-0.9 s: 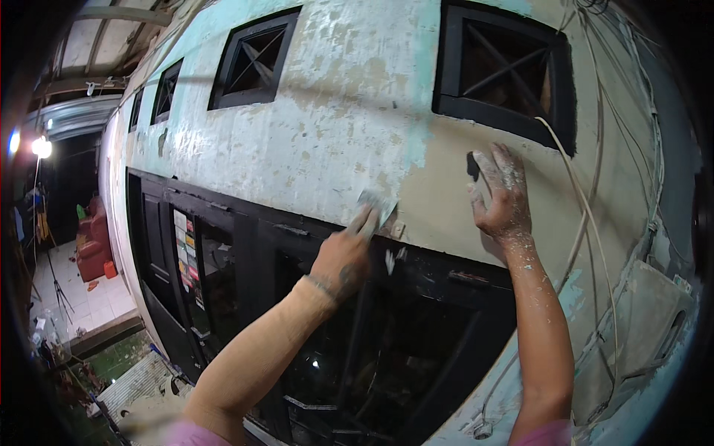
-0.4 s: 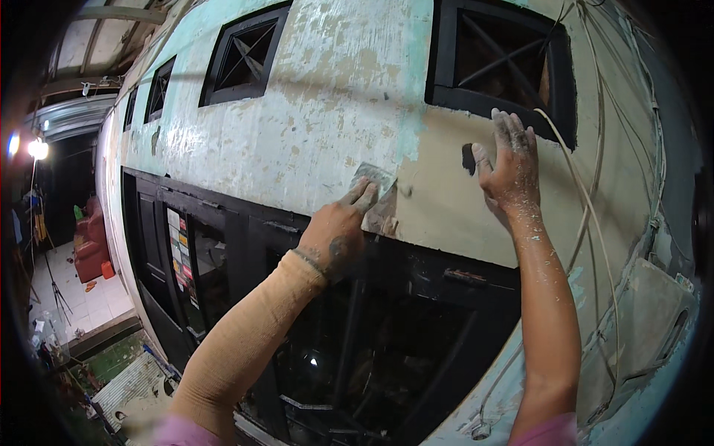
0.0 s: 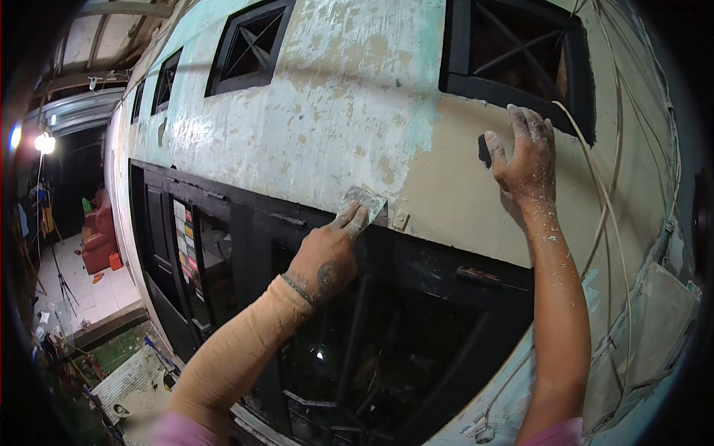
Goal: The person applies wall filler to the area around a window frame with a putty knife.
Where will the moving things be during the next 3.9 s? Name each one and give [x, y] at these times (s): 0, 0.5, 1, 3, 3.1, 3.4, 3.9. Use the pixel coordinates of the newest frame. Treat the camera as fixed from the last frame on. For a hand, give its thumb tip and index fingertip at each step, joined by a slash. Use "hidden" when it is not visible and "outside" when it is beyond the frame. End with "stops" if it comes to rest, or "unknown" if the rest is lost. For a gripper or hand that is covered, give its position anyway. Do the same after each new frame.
metal putty knife: [361, 207] [381, 191] [361, 206] [365, 225] [365, 223] [375, 213] [416, 182]
left hand: [340, 250]/[365, 213] [363, 234]/[385, 193] [344, 251]/[362, 210] [344, 258]/[369, 219] [345, 263]/[369, 224] [351, 263]/[376, 222] [389, 234]/[415, 190]

